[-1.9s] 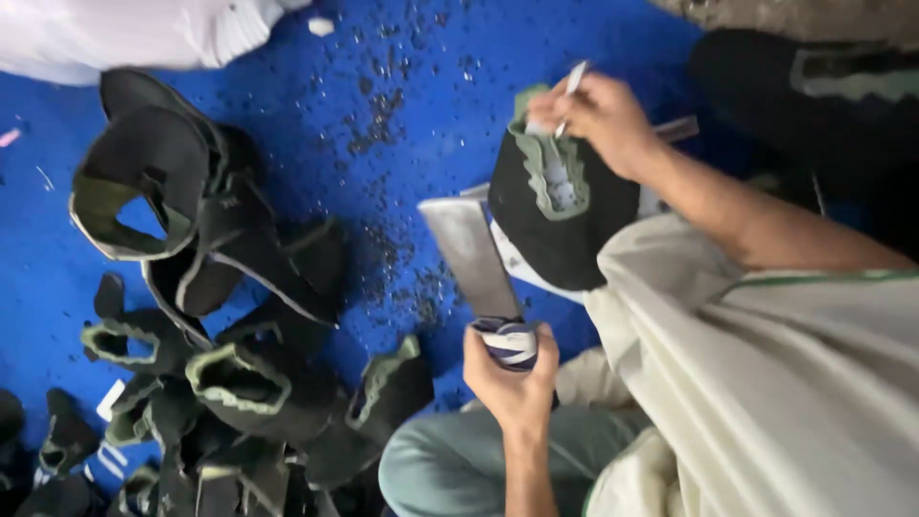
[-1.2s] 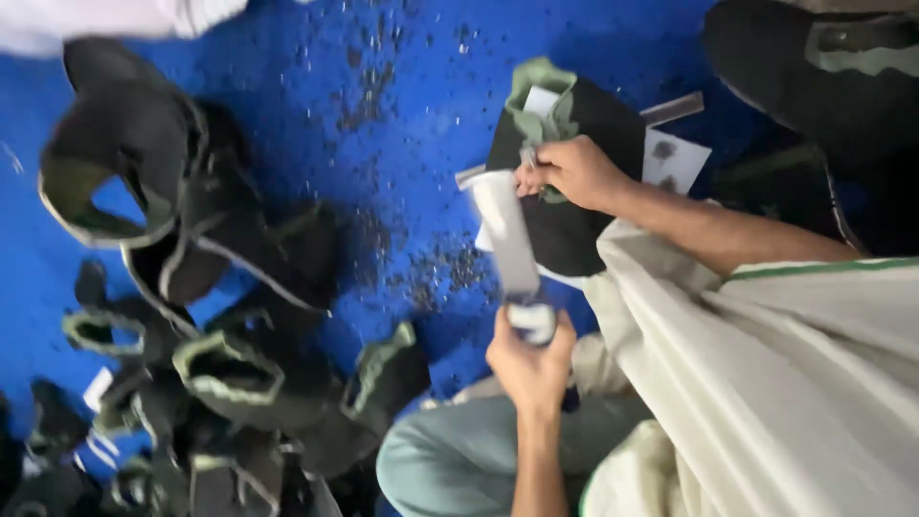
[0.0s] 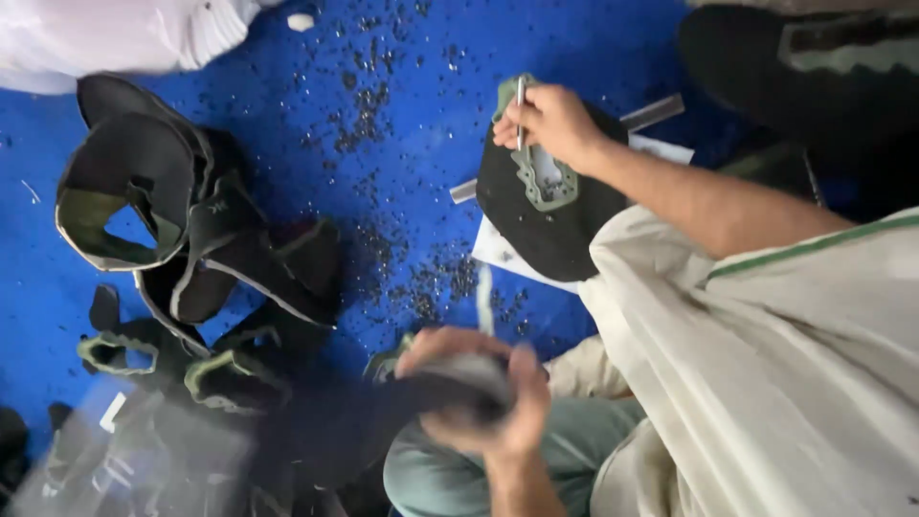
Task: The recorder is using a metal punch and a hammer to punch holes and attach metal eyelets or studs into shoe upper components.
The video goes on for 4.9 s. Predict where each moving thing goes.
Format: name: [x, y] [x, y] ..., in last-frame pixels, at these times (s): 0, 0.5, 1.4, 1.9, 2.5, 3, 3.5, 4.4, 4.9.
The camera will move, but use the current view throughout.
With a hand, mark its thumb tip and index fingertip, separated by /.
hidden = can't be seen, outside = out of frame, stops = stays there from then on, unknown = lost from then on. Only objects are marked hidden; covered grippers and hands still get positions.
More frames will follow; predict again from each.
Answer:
metal punch: [520, 112] [518, 94] [651, 72] [646, 111] [685, 130] [678, 135] outside [687, 121] [698, 97]
flat metal hammer bar with wrapped handle: [337, 428] [417, 297] [575, 369] stops
black shoe upper with green trim: [549, 184] [549, 184] [549, 184] [257, 189] hidden hidden hidden hidden hidden
black shoe upper with green trim: [807, 69] [807, 69] [807, 69] [807, 69] [807, 69] [807, 69] outside [481, 174] [492, 166]
white square board: [572, 213] [572, 213] [572, 213] [572, 213] [576, 194] [572, 201] [581, 190] [591, 188] [591, 188]
left hand: [521, 342]/[482, 346] [523, 317]/[492, 319] [551, 302]/[510, 282] [421, 210]/[408, 186] [508, 224]/[464, 190] [506, 230]/[483, 206] [510, 226]/[482, 204] [470, 213]/[468, 201] [485, 203]/[481, 191]
right hand: [507, 104]/[502, 118] [504, 88]/[499, 100] [638, 83]/[620, 74] [641, 115]/[621, 105] [659, 142]/[668, 119] [652, 155]/[657, 136] [808, 30]/outside [664, 131]/[672, 107] [670, 128]/[680, 94]

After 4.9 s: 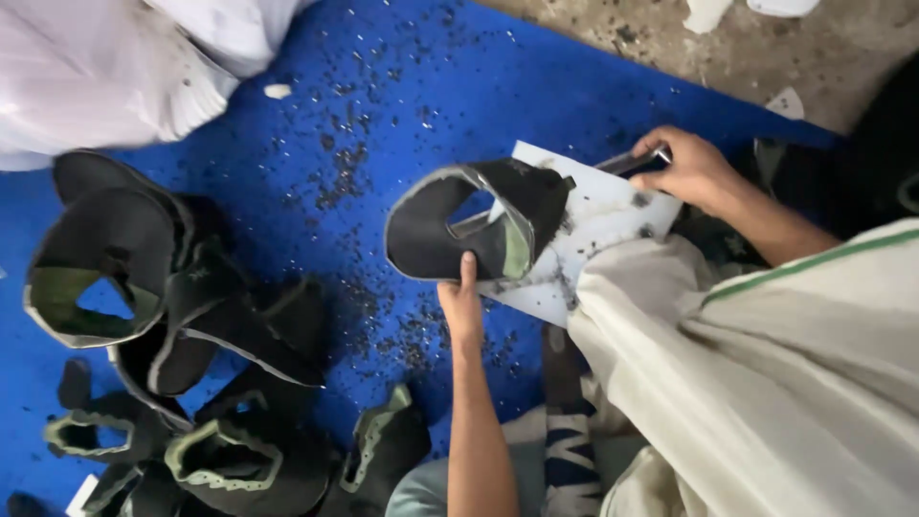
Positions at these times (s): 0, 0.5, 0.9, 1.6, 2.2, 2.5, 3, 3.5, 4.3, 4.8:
metal punch: [659, 154] [646, 198] [559, 35] [545, 135] [536, 193] [536, 203] [555, 173] [534, 192] [527, 190] [523, 188]
flat metal hammer bar with wrapped handle: [566, 406] [566, 406] [566, 406] [566, 406] [561, 388] [498, 384] [524, 304] outside [531, 279] [521, 277]
black shoe upper with green trim: [474, 221] [554, 251] [505, 107] [555, 218] [538, 223] stops
left hand: [468, 256]/[464, 243] [500, 284]/[487, 267] [442, 134]/[440, 102] [567, 327]/[566, 283] [583, 432]/[530, 372] [576, 460]/[481, 375] [569, 337]/[542, 328] [590, 380]/[522, 355] [569, 317]/[538, 313] [555, 303]/[527, 294]
right hand: [637, 181]/[643, 152] [608, 235]/[596, 174] [528, 83]/[510, 33] [605, 255]/[577, 232] [538, 209]/[534, 211] [541, 209]/[521, 206] [545, 172]/[541, 176] [531, 199]/[524, 199] [535, 187]/[524, 182] [530, 181]/[517, 177]

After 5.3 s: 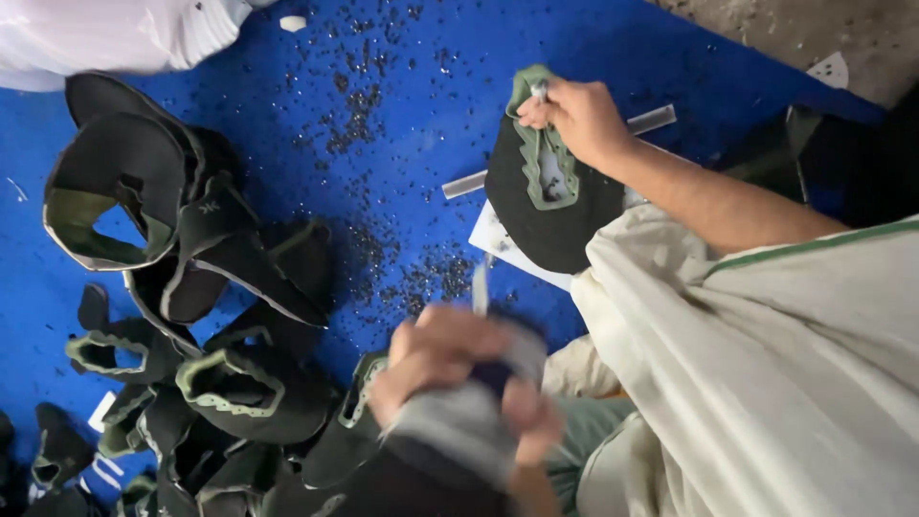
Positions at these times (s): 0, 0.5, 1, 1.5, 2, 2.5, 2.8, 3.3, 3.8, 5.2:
metal punch: [541, 103] [545, 113] [522, 190] [522, 139] [523, 118] [523, 100] [520, 98] [516, 95] [621, 101] [633, 252]
flat metal hammer bar with wrapped handle: [431, 474] [474, 290] [472, 367] [415, 483] [362, 468] [341, 335] [518, 229] outside [537, 371] [523, 385]
black shoe upper with green trim: [787, 161] [787, 161] [787, 161] [787, 161] [787, 161] [787, 161] [787, 161] [787, 161] [787, 161] [481, 251]
left hand: [533, 372]/[456, 357] [541, 325]/[514, 328] [541, 334]/[493, 319] [518, 393]/[444, 382] [538, 340]/[475, 343] [529, 321]/[475, 337] [548, 269]/[520, 264] [524, 378]/[460, 357] [552, 411]/[505, 404] [488, 291]/[484, 279]
right hand: [537, 107]/[531, 112] [538, 112]/[533, 116] [520, 184]/[512, 181] [516, 145]/[511, 154] [513, 117]/[507, 128] [518, 88]/[510, 105] [516, 145]/[510, 139] [517, 104]/[514, 108] [628, 91]/[611, 103] [625, 271]/[609, 252]

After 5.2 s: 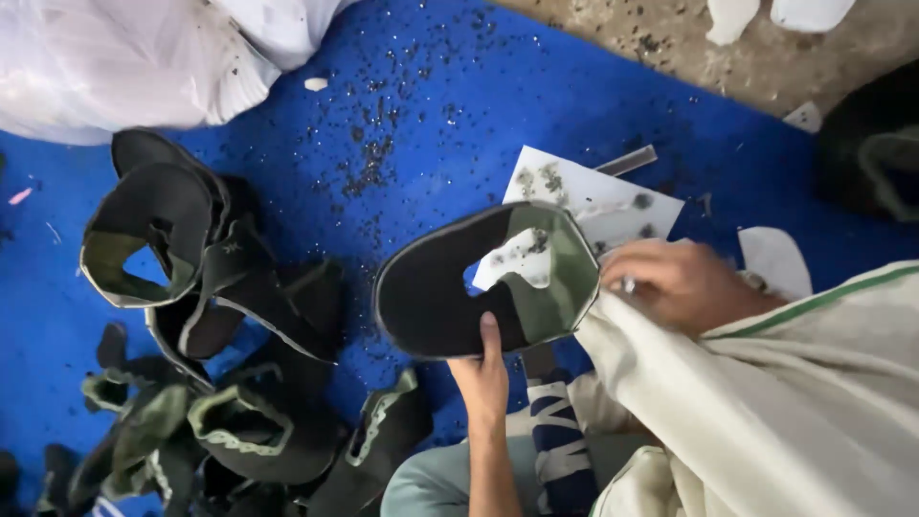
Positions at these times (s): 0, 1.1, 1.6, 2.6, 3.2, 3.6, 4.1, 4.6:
metal punch: [626, 284] hidden [551, 192] [569, 184] [554, 182] [556, 149] [549, 177] [538, 183]
flat metal hammer bar with wrapped handle: [549, 391] [549, 391] [532, 353] [514, 280] [456, 452] [491, 272] [516, 263] [453, 291]
black shoe upper with green trim: [485, 280] [545, 214] stops
left hand: [491, 320]/[487, 310] [566, 315]/[564, 274] [581, 411]/[521, 351] [566, 354]/[536, 342] [532, 410]/[485, 382] [546, 343]/[513, 344] [569, 321]/[543, 313] [551, 307]/[531, 311]
right hand: [620, 301]/[604, 284] [608, 254]/[584, 228] [551, 207]/[547, 206] [562, 195]/[556, 204] [552, 193]/[552, 199] [557, 140]/[547, 150] [549, 195]/[542, 179] [538, 175]/[526, 174]

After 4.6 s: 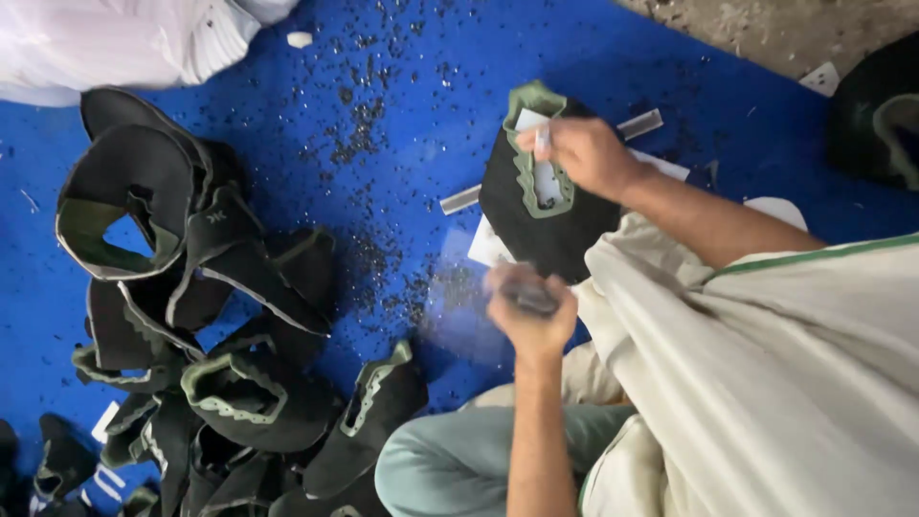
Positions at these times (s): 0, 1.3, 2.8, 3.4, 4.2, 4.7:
metal punch: [543, 144] [524, 160] [517, 141] [524, 112] [634, 82] [618, 124]
flat metal hammer bar with wrapped handle: [503, 302] [435, 496] [510, 241] [507, 248] [530, 358] [538, 360]
left hand: [557, 278]/[536, 283] [557, 409]/[508, 406] [547, 279]/[522, 280] [550, 284]/[524, 280] [561, 399]/[511, 381] [514, 202]/[477, 196]
right hand: [543, 135]/[530, 134] [514, 166]/[512, 171] [525, 157]/[514, 150] [514, 115]/[509, 124] [645, 60]/[633, 73] [619, 131]/[603, 117]

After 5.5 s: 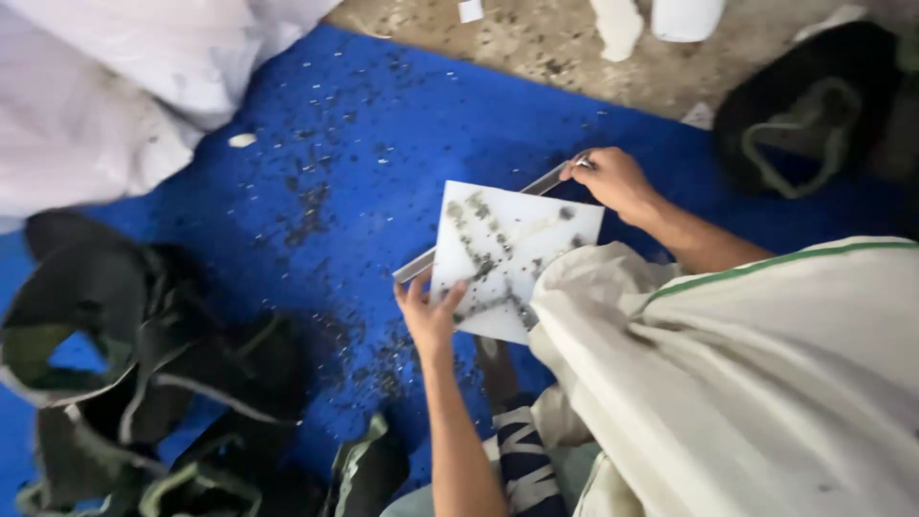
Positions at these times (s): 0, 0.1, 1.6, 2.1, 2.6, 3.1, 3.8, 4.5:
metal punch: [583, 162] [605, 162] hidden hidden hidden [470, 215] [477, 242] [468, 206]
flat metal hammer bar with wrapped handle: [508, 406] [508, 406] [508, 406] [508, 406] [508, 406] [495, 386] outside outside
black shoe upper with green trim: [801, 115] [801, 115] [517, 310] [459, 207] [477, 238] [470, 233] stops
left hand: [466, 283]/[427, 264] [467, 279]/[435, 264] [492, 342]/[469, 306] [431, 263]/[433, 236] [508, 343]/[509, 299] [544, 423]/[476, 374] [470, 472]/[386, 433] [452, 460]/[374, 448]
right hand: [578, 170]/[571, 176] [588, 168]/[583, 175] [549, 290]/[514, 252] [527, 183]/[468, 173] [551, 279]/[520, 250] [466, 222]/[463, 225] [476, 242]/[461, 245] [469, 213]/[463, 221]

